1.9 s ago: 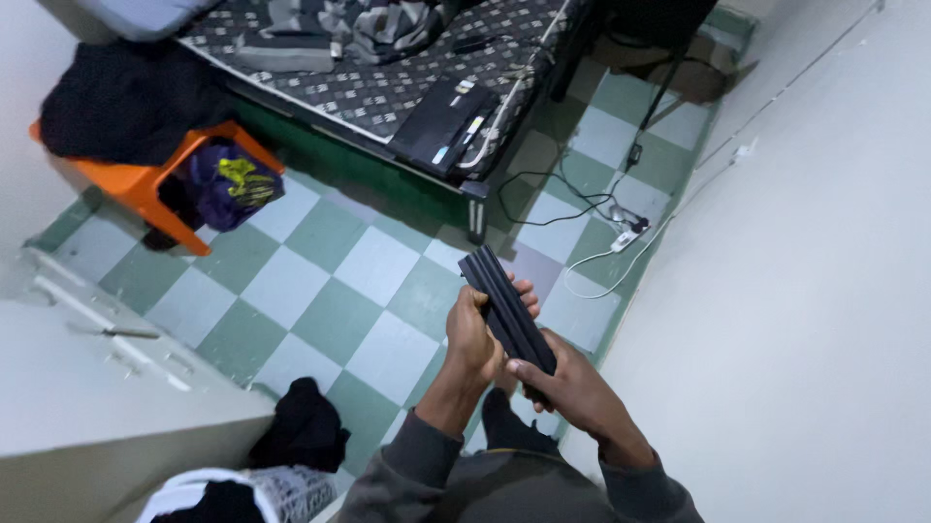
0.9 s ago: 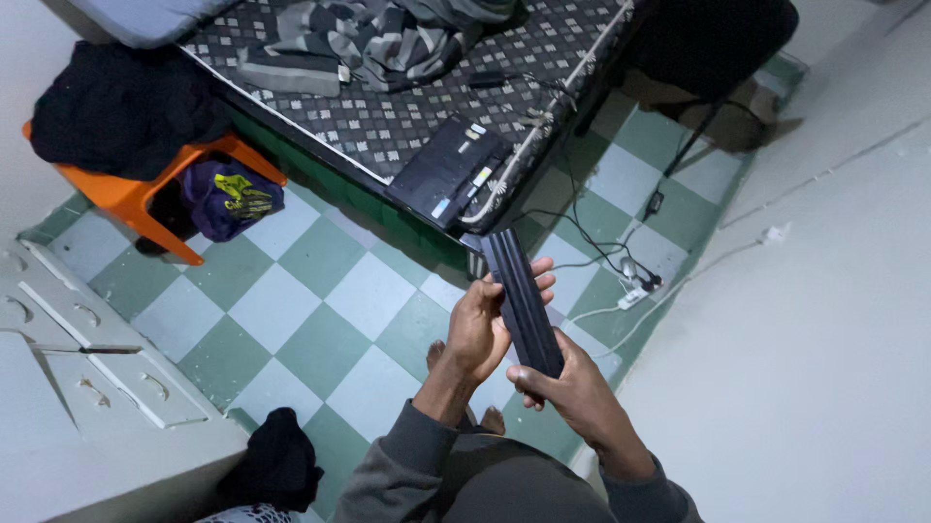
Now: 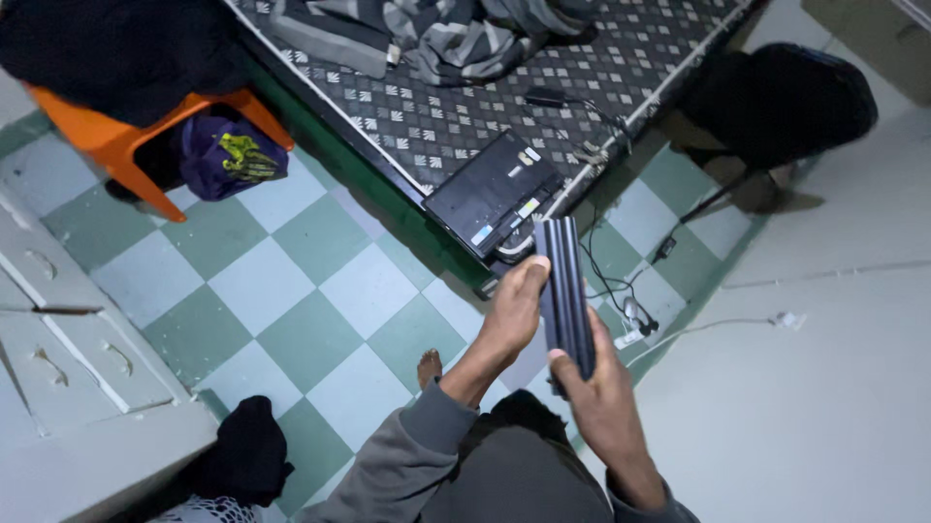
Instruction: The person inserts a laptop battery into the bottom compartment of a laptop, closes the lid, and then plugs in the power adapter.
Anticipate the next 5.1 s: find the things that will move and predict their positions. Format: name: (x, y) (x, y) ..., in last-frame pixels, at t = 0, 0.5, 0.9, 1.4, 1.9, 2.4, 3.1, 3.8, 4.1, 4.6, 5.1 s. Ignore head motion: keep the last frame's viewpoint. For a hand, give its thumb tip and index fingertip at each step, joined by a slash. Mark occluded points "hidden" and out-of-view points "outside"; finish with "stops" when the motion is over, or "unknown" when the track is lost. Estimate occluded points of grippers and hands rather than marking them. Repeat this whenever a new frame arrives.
long black laptop battery: (564, 301) (566, 297) (571, 295) (587, 299) (580, 291) (562, 277) (557, 291) (560, 291) (560, 291) (555, 318) (562, 246)
left hand: (543, 257)/(568, 275) (526, 263)/(554, 272) (527, 263)/(536, 254) (536, 271)/(549, 263) (541, 260)/(550, 245) (540, 255)/(583, 243) (532, 255)/(582, 274) (540, 254)/(585, 291) (544, 254)/(584, 299) (555, 261)/(595, 308) (449, 227)/(513, 191)
right hand: (557, 351)/(587, 306) (585, 349)/(585, 306) (585, 344)/(589, 299) (602, 348)/(604, 304) (595, 343)/(591, 297) (570, 316)/(554, 295) (589, 256)/(587, 246) (577, 255)/(577, 241) (581, 259)/(576, 240) (606, 296)/(592, 282) (627, 241)/(610, 238)

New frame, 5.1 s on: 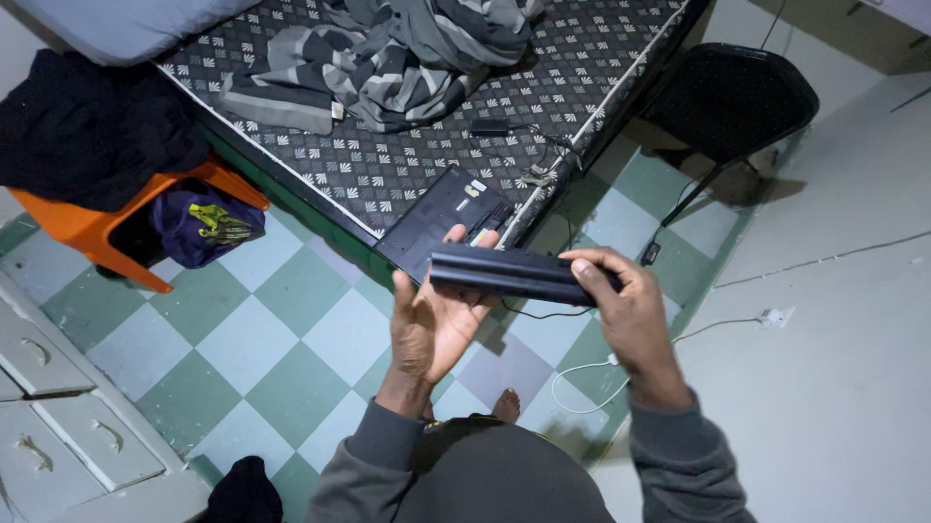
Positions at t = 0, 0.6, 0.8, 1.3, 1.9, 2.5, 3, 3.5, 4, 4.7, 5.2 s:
long black laptop battery: (518, 276) (497, 275) (498, 277) (505, 283) (511, 294) (506, 291) stops
left hand: (398, 275)/(462, 229) (502, 285)/(496, 257) (503, 284)/(498, 262) (503, 287)/(504, 271) (505, 291)/(505, 279) (501, 294)/(500, 283) (502, 294)/(500, 274) (510, 298)/(500, 270) stops
right hand: (578, 265)/(563, 262) (549, 292)/(546, 276) (546, 297)/(549, 283) (555, 310)/(535, 285) (557, 312)/(534, 293) (537, 306)/(528, 286) (545, 299)/(540, 289) (547, 303)/(544, 298) (546, 306)/(526, 304) (544, 302)/(524, 310) (545, 310)/(522, 309)

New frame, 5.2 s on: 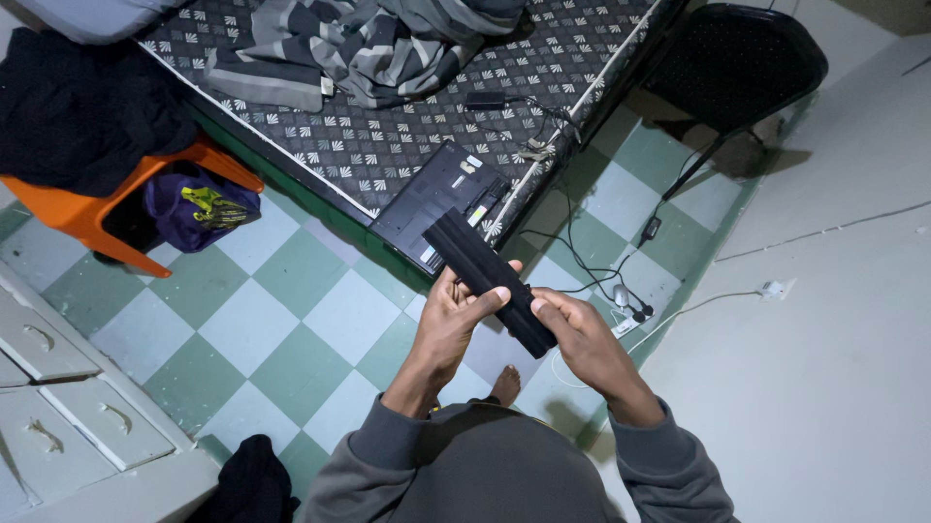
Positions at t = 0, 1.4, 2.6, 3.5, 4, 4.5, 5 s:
long black laptop battery: (495, 279) (499, 286) (500, 281) (499, 299) (516, 307) (550, 326) (568, 347)
left hand: (504, 293)/(497, 263) (509, 300)/(501, 267) (498, 279)/(479, 247) (500, 299)/(483, 265) (512, 303)/(502, 285) (531, 285)/(535, 298) (521, 317)/(493, 317)
right hand: (538, 302)/(515, 301) (534, 304)/(518, 319) (546, 309)/(542, 296) (537, 326)/(524, 307) (559, 316)/(548, 307) (605, 357)/(586, 344) (611, 370)/(593, 335)

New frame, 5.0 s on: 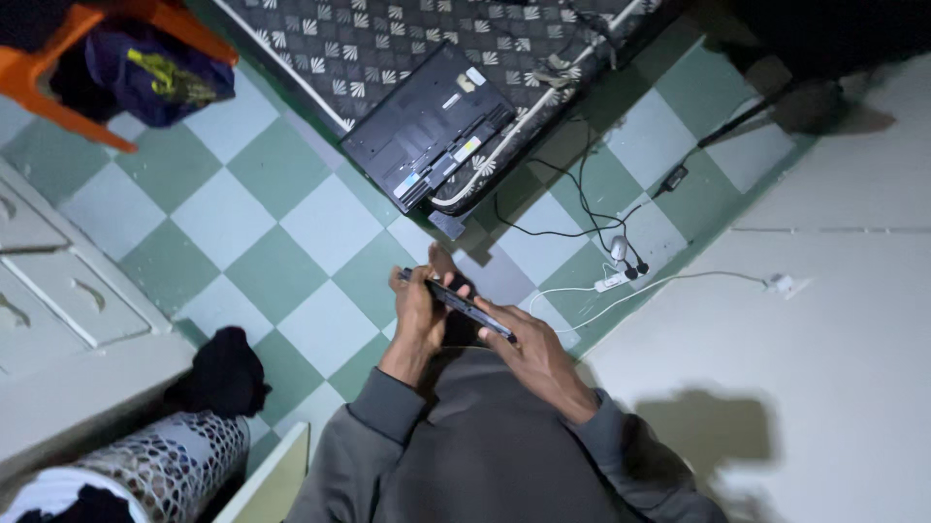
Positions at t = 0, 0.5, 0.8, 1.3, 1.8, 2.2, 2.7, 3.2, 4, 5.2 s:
long black laptop battery: (460, 304) (497, 267) (528, 235) (494, 218) (488, 198) (486, 202) (482, 200) (486, 199) (491, 191) (478, 191)
left hand: (428, 267)/(403, 264) (464, 250)/(476, 248) (479, 245)/(491, 244) (463, 245)/(454, 250) (459, 233)/(456, 239) (455, 236)/(454, 240) (451, 237)/(453, 238) (453, 234)/(456, 238) (457, 224)/(456, 223) (453, 224)/(460, 229)
right hand: (481, 331)/(476, 294) (528, 282)/(528, 267) (557, 205)/(563, 201) (520, 185)/(525, 178) (522, 174)/(523, 169) (519, 177)/(519, 173) (514, 175)/(514, 172) (517, 170)/(532, 189) (524, 159)/(523, 170) (508, 167)/(507, 172)

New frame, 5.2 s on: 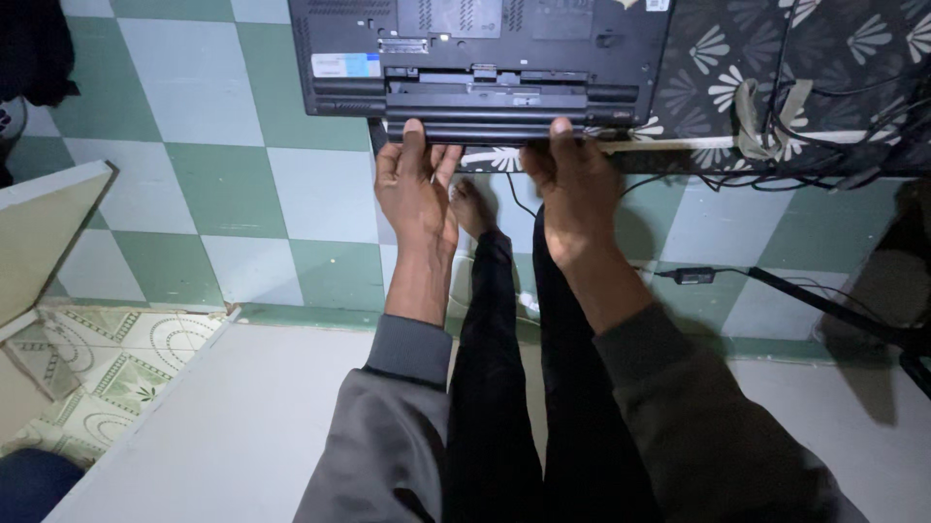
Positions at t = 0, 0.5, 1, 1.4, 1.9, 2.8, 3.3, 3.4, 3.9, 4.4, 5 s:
long black laptop battery: (486, 118) (491, 111) (494, 105) (494, 104) (491, 108) (484, 111) (503, 104) stops
left hand: (411, 129)/(414, 145) (415, 119)/(423, 140) (421, 112)/(424, 127) (420, 105)/(432, 125) (415, 99)/(427, 130) (416, 107)/(422, 152) (452, 134)/(431, 64) (452, 131)/(437, 67) (453, 136)/(435, 82) (452, 131)/(434, 78) (451, 128)/(431, 74)
right hand: (560, 127)/(546, 129) (561, 130)/(555, 128) (566, 122)/(555, 132) (562, 114)/(554, 130) (559, 111)/(548, 133) (559, 112)/(528, 162) (541, 143)/(570, 73) (543, 132)/(570, 76) (552, 132)/(568, 85) stops

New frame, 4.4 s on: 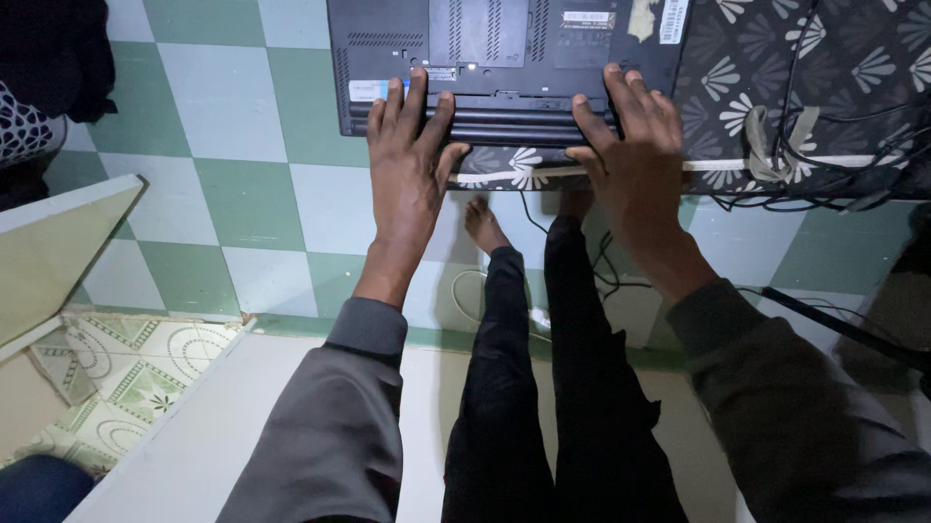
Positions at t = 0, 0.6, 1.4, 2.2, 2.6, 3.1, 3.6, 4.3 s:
left hand: (467, 147)/(450, 98) (466, 144)/(448, 94) (465, 142)/(448, 91) (464, 140)/(438, 96) (439, 134)/(438, 104) (453, 136)/(440, 99) (498, 153)/(463, 81) (497, 141)/(464, 80)
right hand: (568, 152)/(581, 101) (566, 150)/(581, 99) (561, 127)/(546, 93) (551, 154)/(544, 94) (551, 151)/(541, 102) (553, 150)/(548, 100) (539, 151)/(538, 102) (556, 146)/(553, 112)

